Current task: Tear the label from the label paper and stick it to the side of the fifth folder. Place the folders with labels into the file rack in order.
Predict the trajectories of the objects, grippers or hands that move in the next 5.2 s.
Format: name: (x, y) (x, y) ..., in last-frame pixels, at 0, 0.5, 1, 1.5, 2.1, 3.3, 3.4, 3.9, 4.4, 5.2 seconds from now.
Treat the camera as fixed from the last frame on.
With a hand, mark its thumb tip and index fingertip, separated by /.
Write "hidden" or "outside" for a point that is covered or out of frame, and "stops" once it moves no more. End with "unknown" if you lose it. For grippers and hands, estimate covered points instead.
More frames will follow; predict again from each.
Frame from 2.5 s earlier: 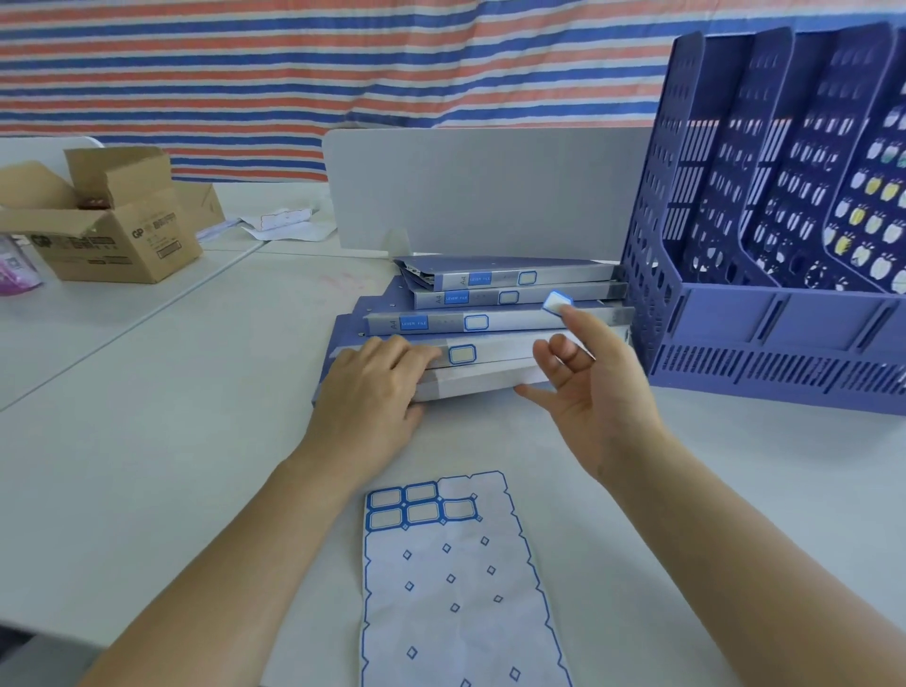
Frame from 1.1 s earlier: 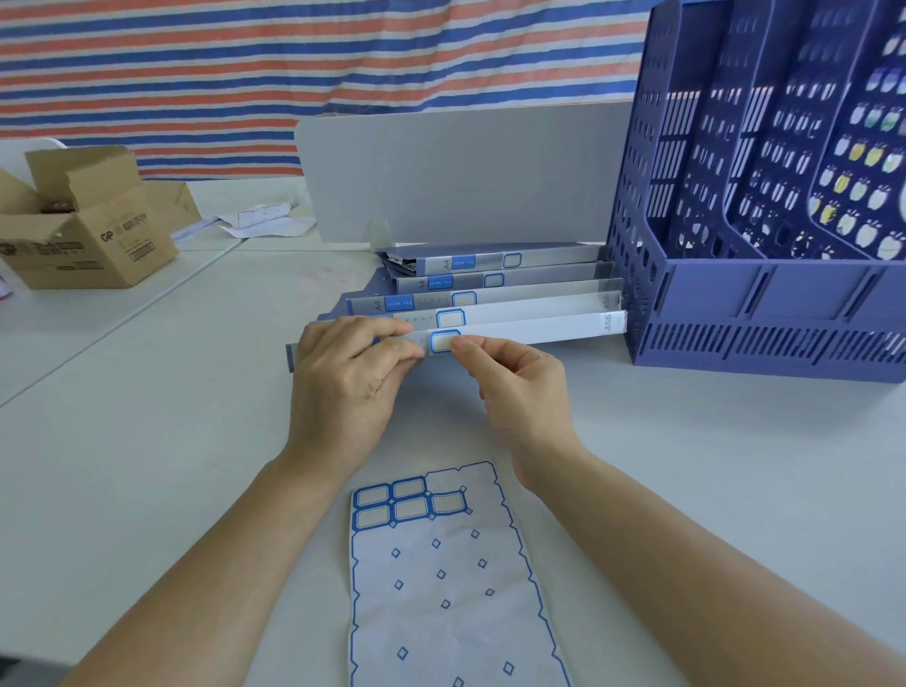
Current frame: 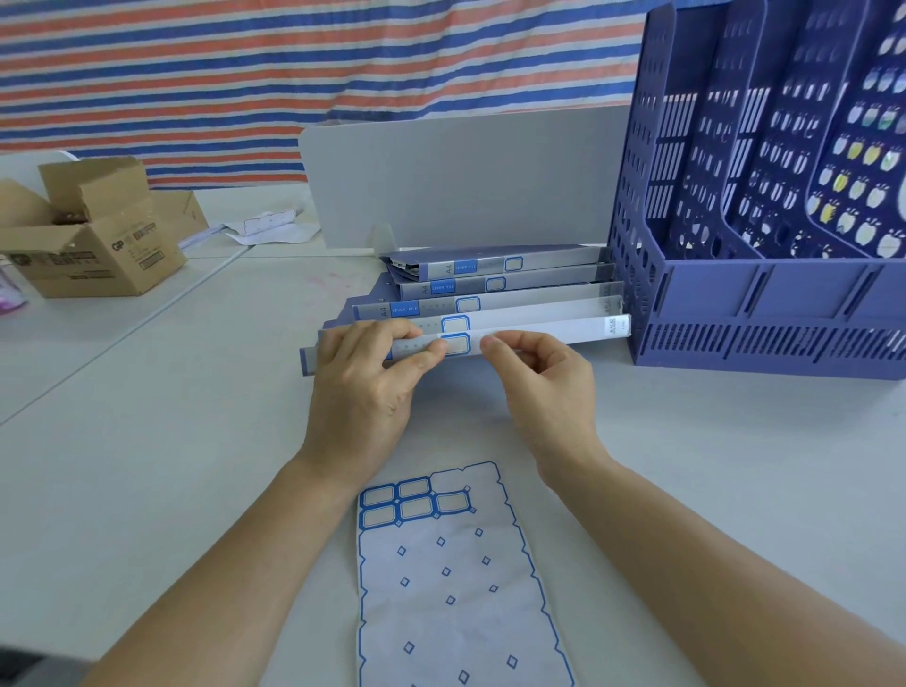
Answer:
small blue-bordered label: (456, 344) (452, 344) (454, 347) (420, 372) stops
white label sheet: (452, 578) (452, 578) (452, 578) (424, 480) (449, 473) stops
blue folder with grey spine: (495, 259) (495, 259) (495, 259) (495, 259) (479, 246) (443, 249) (440, 247) (454, 251) (735, 21) outside
blue folder with grey spine: (503, 282) (503, 282) (503, 282) (503, 282) (479, 276) (441, 277) (441, 275) (400, 291) (439, 149) outside
blue folder with grey spine: (469, 341) (467, 341) (470, 344) (457, 355) (439, 374) stops
left hand: (417, 348)/(435, 332) (419, 347)/(433, 328) (423, 358)/(404, 308) (410, 375)/(402, 328) (413, 291)/(399, 280) (314, 245)/(300, 300) (327, 234)/(346, 248) (294, 246)/(374, 243) (465, 182)/(456, 197) (789, 11)/(790, 37)
right hand: (489, 337)/(489, 344) (460, 329)/(482, 373) (454, 338)/(470, 381) (488, 392)/(514, 399) (521, 271)/(512, 245) (469, 284)/(464, 249) (459, 285)/(460, 245) (486, 300)/(483, 256) (777, 45)/outside outside

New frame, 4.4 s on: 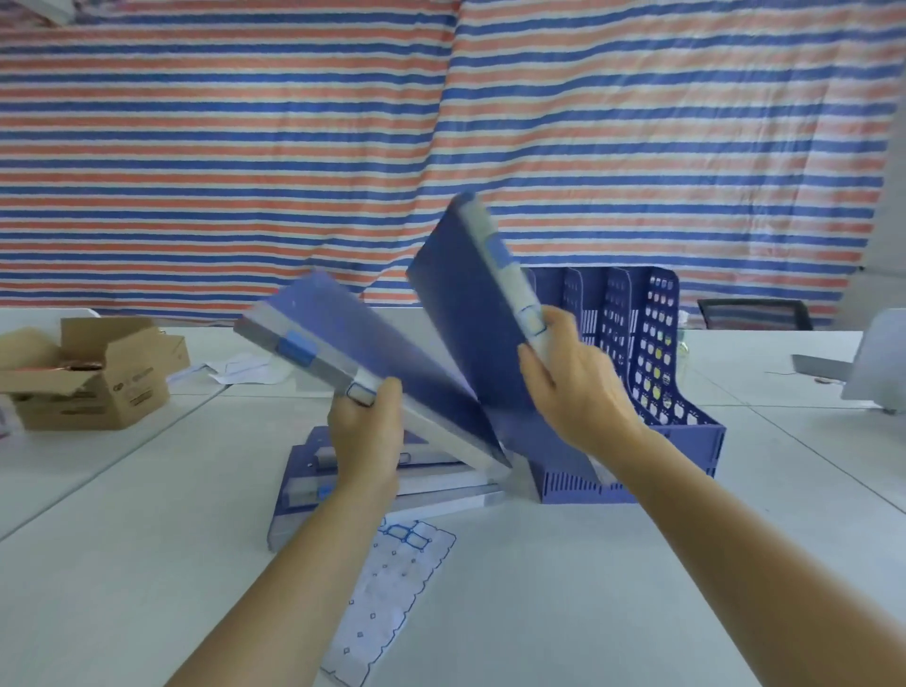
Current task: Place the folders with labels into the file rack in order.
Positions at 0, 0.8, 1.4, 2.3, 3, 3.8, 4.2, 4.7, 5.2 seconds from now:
blue folder with grey spine: (503, 340) (687, 291) (641, 296) (617, 342) stops
blue folder with grey spine: (379, 371) (537, 299) (530, 286) (548, 337) (552, 345) stops
blue folder with grey spine: (399, 480) (399, 480) (399, 480) (399, 480) (399, 480) (391, 476) (389, 470) (383, 461) (368, 463)
left hand: (393, 387)/(389, 391) (547, 318)/(540, 335) (543, 313)/(538, 329) (572, 370)/(561, 379) (431, 459)/(421, 468) (395, 477)/(390, 467) (390, 472)/(364, 445) (324, 430)/(343, 436) (310, 424)/(348, 425)
right hand: (526, 345)/(534, 317) (692, 307)/(714, 287) (639, 308)/(666, 277) (612, 389)/(633, 363) (540, 451)/(540, 438) (440, 463)/(447, 439) (425, 481)/(438, 454) (426, 477)/(442, 440) (403, 481)/(424, 441)

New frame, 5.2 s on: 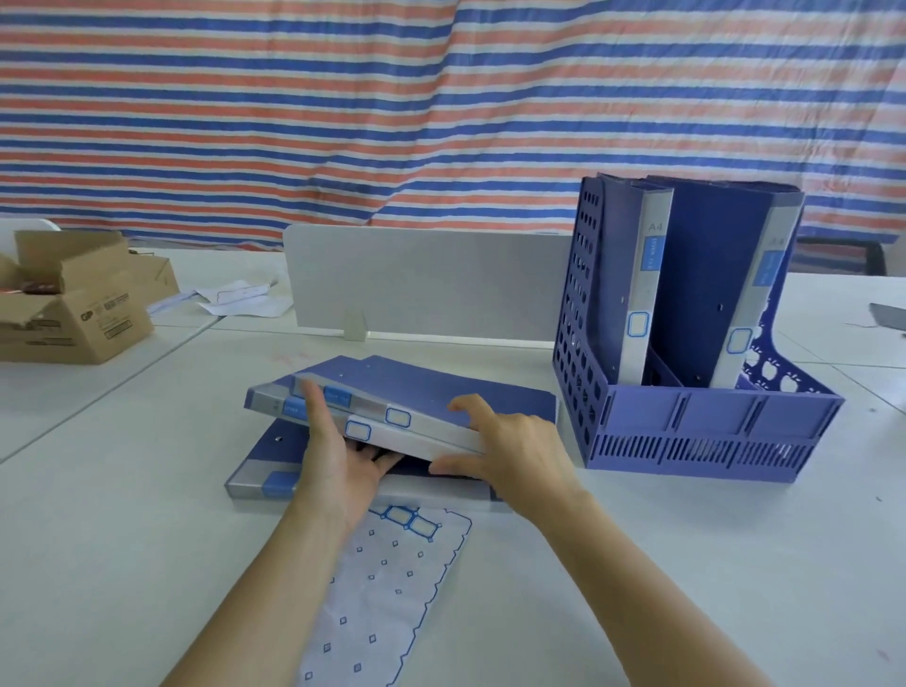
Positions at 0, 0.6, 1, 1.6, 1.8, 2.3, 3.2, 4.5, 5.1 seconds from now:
blue folder with grey spine: (723, 286) (723, 286) (723, 286) (723, 286) (723, 286) (723, 286) (723, 286) (758, 283) (781, 280)
blue folder with grey spine: (432, 405) (442, 421) (567, 353) outside outside (870, 198) (793, 279) (861, 280) (861, 280)
blue folder with grey spine: (389, 432) (358, 381) (418, 442) (771, 425) (762, 362) (887, 179) (850, 176) (784, 169) (795, 169)
left hand: (312, 378)/(361, 378) (328, 365)/(361, 377) (420, 427)/(405, 419) (692, 428)/(709, 475) (680, 407)/(683, 447) (721, 279)/(783, 266) (752, 197)/(828, 185) (817, 161)/(742, 125) (801, 188)/(750, 151)
right hand: (433, 454)/(457, 402) (450, 498)/(461, 421) (635, 421)/(661, 424) outside outside (873, 236)/outside (777, 353)/(823, 311) (777, 332)/(770, 313) (788, 333)/(782, 315)

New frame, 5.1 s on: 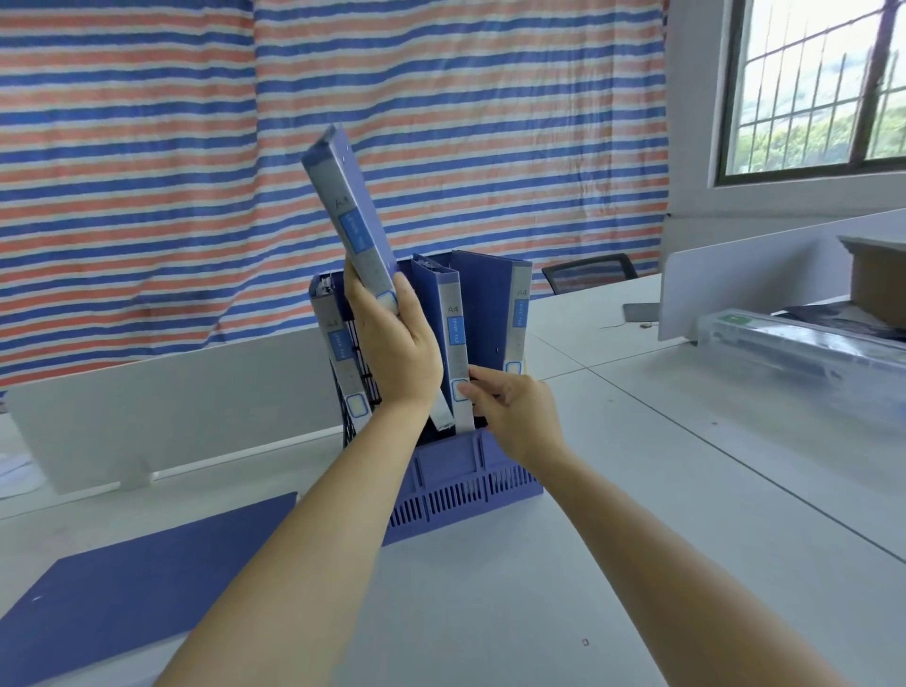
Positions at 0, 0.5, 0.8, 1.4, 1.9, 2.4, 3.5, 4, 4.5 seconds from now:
small blue-bordered label: hidden hidden hidden hidden hidden (56, 619) (374, 417) (589, 289) (414, 242)
blue folder with grey spine: (377, 269) (413, 346) (405, 348) stops
blue folder with grey spine: (142, 588) (142, 588) (142, 588) (158, 596) (176, 561) (149, 575) (343, 439) (488, 295) (381, 251)
left hand: (395, 279)/(352, 257) (423, 369)/(402, 337) (381, 396)/(398, 393) (119, 625)/(141, 643) (56, 593)/outside outside/(41, 568) (219, 459)/(215, 429) (347, 496)/(358, 452) (331, 503)/(347, 452)
right hand: (466, 381)/(467, 364) (462, 383)/(464, 366) (474, 388)/(470, 375) (200, 669)/(225, 589) (216, 601)/(228, 579) (210, 614)/(227, 597) (345, 475)/(367, 439) (536, 352)/(555, 317) (389, 280)/(414, 249)

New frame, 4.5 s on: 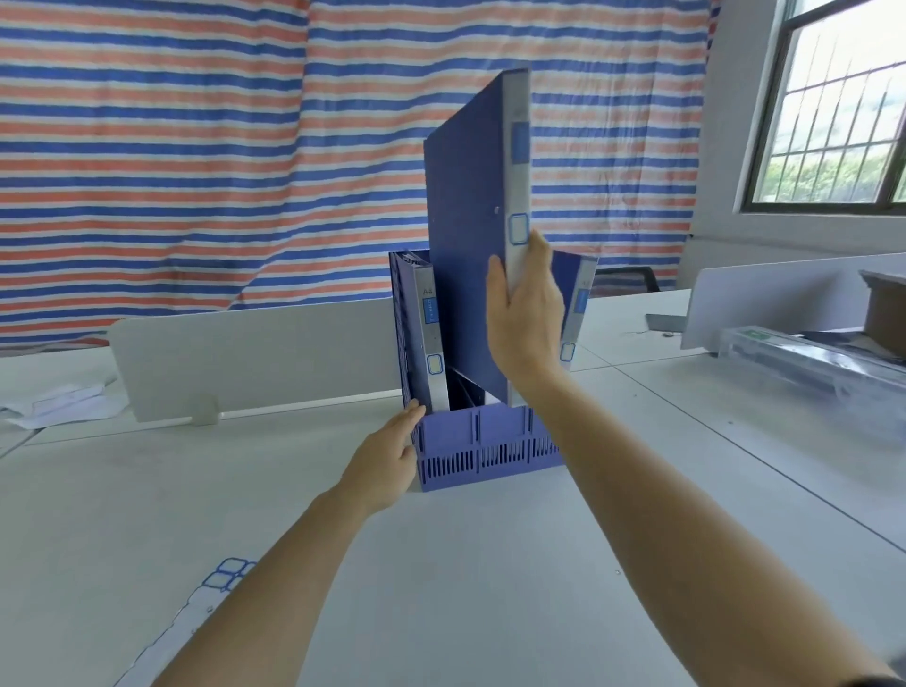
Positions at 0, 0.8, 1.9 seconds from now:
small blue-bordered label: (518, 228) (464, 272) (464, 362)
blue folder with grey spine: (478, 234) (440, 259) (455, 327)
left hand: (407, 442)/(420, 403) (414, 448)/(423, 405) (422, 483)/(430, 452)
right hand: (503, 256)/(520, 233) (448, 293)/(463, 279) (479, 433)/(537, 408)

